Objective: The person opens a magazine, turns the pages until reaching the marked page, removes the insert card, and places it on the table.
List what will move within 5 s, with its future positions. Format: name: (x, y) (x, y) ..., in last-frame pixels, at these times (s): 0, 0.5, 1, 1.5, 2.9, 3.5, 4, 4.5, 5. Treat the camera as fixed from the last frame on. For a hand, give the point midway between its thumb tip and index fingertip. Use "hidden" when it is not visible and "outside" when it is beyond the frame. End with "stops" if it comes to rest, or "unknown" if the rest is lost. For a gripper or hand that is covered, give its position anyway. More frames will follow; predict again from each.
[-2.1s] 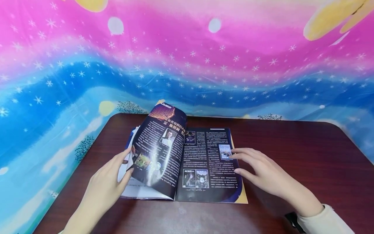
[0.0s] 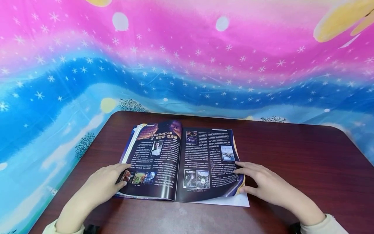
left hand: (130, 176) (145, 169) (179, 168) (200, 167) (158, 156) (140, 164) (132, 169) (131, 177) (131, 180)
right hand: (237, 182) (233, 172) (221, 163) (213, 157) (231, 166) (236, 178) (241, 187) stops

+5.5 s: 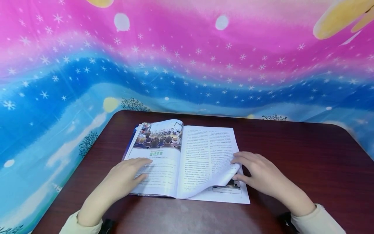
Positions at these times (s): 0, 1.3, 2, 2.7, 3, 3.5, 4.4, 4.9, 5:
left hand: (151, 169) (206, 170) (186, 157) (143, 158) (135, 159) (133, 167) (140, 173) stops
right hand: (235, 171) (216, 157) (224, 148) (231, 157) (233, 166) (237, 179) (240, 187) (233, 171) (228, 168)

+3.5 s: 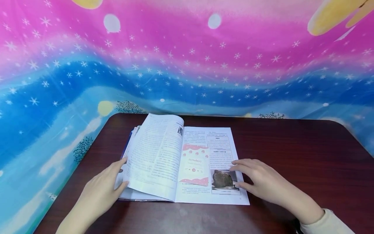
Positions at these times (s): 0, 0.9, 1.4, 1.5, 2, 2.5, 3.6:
pink and white insert card: (194, 165) (194, 165) (194, 165) (194, 165) (188, 164) (189, 163) (243, 160)
left hand: (129, 172) (137, 178) stops
right hand: (236, 180) (239, 188) (231, 172) (226, 169) (205, 154) (202, 152) (250, 143)

